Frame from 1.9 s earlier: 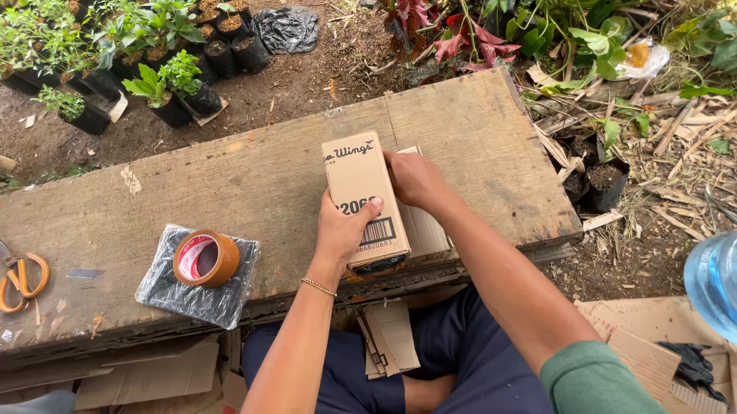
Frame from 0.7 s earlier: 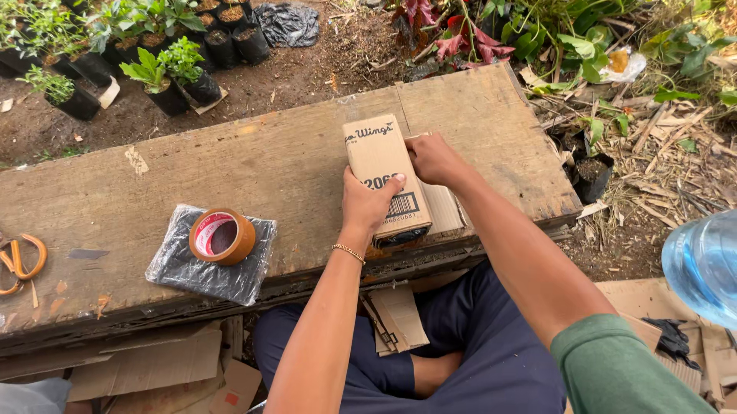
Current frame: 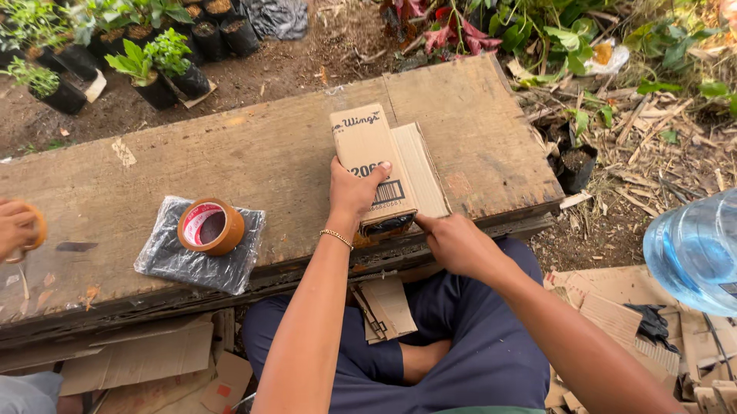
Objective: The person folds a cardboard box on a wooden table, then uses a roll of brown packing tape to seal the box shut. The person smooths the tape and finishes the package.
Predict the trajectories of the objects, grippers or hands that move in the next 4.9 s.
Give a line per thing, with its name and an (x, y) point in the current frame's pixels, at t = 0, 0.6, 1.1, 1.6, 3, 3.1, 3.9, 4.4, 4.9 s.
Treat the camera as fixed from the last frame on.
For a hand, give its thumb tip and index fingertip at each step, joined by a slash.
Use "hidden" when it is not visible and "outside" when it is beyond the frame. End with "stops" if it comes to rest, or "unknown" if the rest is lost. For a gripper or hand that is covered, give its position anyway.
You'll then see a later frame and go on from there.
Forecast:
printed cardboard box: (373, 168) (370, 169) (373, 171) (373, 171) (379, 170) (383, 177) (392, 175) (403, 173) (408, 171)
thin metal cutter blade: hidden (392, 131) hidden hidden (480, 161) stops
left hand: (388, 166)/(351, 157) (385, 169)/(351, 159) (386, 170)/(351, 160) (387, 169)/(351, 157) (349, 160)/(362, 163) (342, 166)/(366, 170) (384, 172)/(379, 168) (406, 168)/(375, 167) (420, 169)/(372, 166)
right hand: (431, 236)/(417, 218) (402, 139)/(397, 131) (390, 150)/(386, 141) (423, 212)/(415, 211) (395, 141)/(409, 169) (396, 147)/(409, 174) (426, 152)/(434, 162) (423, 145)/(421, 169) (422, 153)/(422, 167)

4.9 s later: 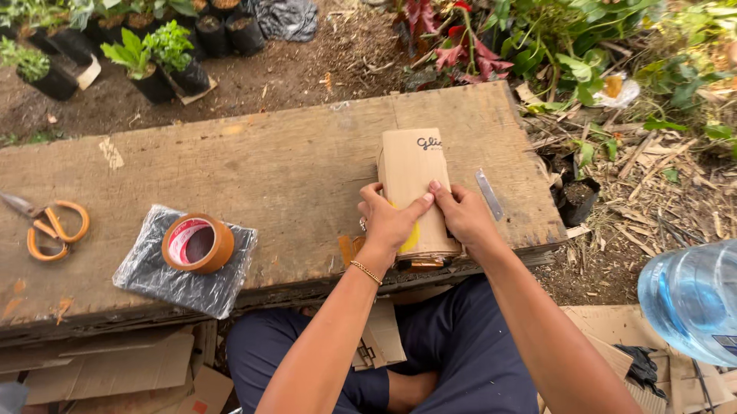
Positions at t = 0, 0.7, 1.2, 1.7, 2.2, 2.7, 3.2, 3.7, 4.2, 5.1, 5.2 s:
printed cardboard box: (417, 197) (368, 209) (354, 222) (397, 224) (401, 206) (395, 201) (397, 200) (389, 203) (388, 208) stops
left hand: (431, 198)/(378, 187) (388, 202)/(315, 211) (370, 201)/(301, 246) (373, 269)/(371, 176) (389, 254)/(381, 170) (387, 243)/(376, 171) (398, 245)/(384, 173) (397, 233)/(380, 173) (391, 227)/(393, 189) (389, 225)/(387, 196) (387, 222)/(387, 189)
right hand: (433, 180)/(431, 193) (411, 228)/(418, 187) (391, 264)/(404, 230) (434, 255)/(446, 184) (439, 208)/(427, 185) (417, 245)/(407, 154) (417, 242)/(407, 162) (411, 233)/(407, 172) (406, 212)/(400, 171) (386, 162)/(388, 136) (387, 170)/(383, 140)

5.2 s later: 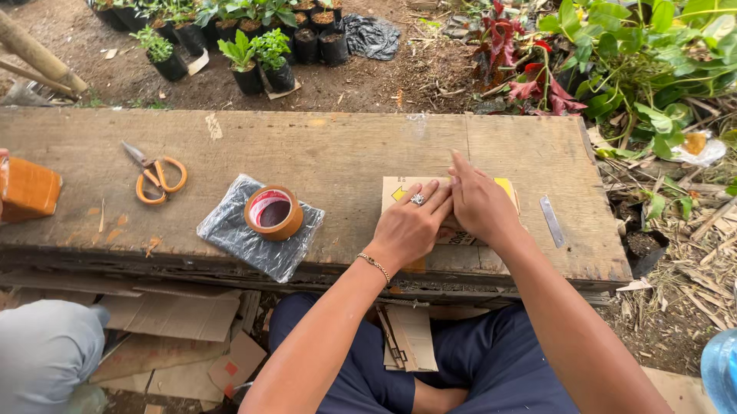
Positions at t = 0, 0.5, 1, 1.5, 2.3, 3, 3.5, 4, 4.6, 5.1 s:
roll of brown packing tape: (273, 213) (273, 203) (281, 184) (442, 126) (465, 135) (468, 134) (466, 138) (467, 136) (464, 138) (459, 136)
left hand: (445, 221)/(450, 191) (305, 196)/(279, 179) (306, 197)/(290, 193) (466, 145)/(456, 140) (482, 166)/(477, 155) (453, 177)/(460, 148) (452, 169)/(457, 154) (456, 163)/(460, 149) (453, 158)/(456, 158) (454, 158)/(454, 161)
right hand: (454, 173)/(454, 146) (453, 180)/(456, 148) (453, 180)/(460, 147) (470, 183)/(483, 141) (513, 140)/(511, 129) (458, 157)/(502, 130) (458, 156)/(485, 133) (458, 154)/(481, 142) (454, 155)/(473, 135) (453, 155)/(471, 131)

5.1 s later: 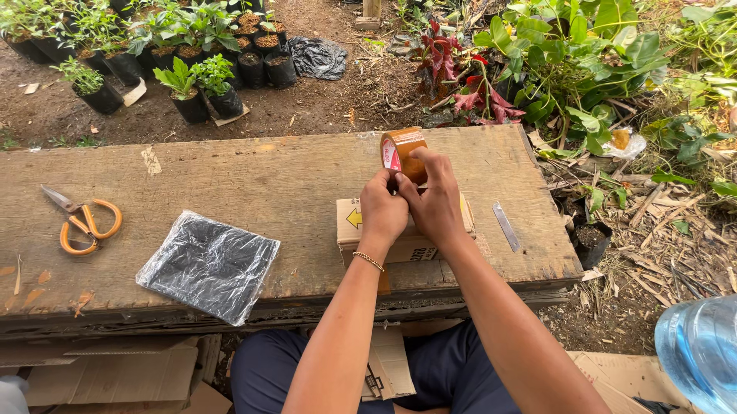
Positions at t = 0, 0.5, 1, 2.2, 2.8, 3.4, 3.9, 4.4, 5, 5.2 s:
right hand: (400, 176)/(416, 151) (404, 175)/(410, 154) (404, 175)/(415, 152) (404, 172)/(422, 157) (399, 171)/(435, 156) (401, 172)/(424, 158) (396, 171)/(426, 153) (396, 172)/(427, 157) stops

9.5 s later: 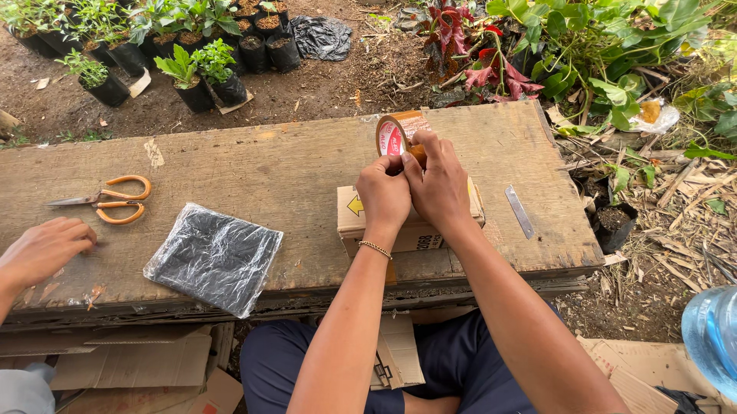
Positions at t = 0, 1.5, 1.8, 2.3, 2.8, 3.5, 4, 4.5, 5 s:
roll of brown packing tape: (403, 139) (408, 142) (405, 140) (413, 153) (431, 147) (437, 150) stops
left hand: (408, 160)/(406, 161) (404, 162)/(399, 164) (406, 162)/(399, 162) (404, 157)/(382, 135) (408, 163)/(399, 145) (410, 160)/(408, 159) (410, 165)/(407, 165) (408, 165)/(404, 157) (416, 165)/(413, 161)
right hand: (407, 156)/(419, 140) (398, 158)/(431, 138) (404, 156)/(440, 135) (430, 154)/(423, 141) (425, 165)/(421, 152) (433, 165)/(427, 158) stops

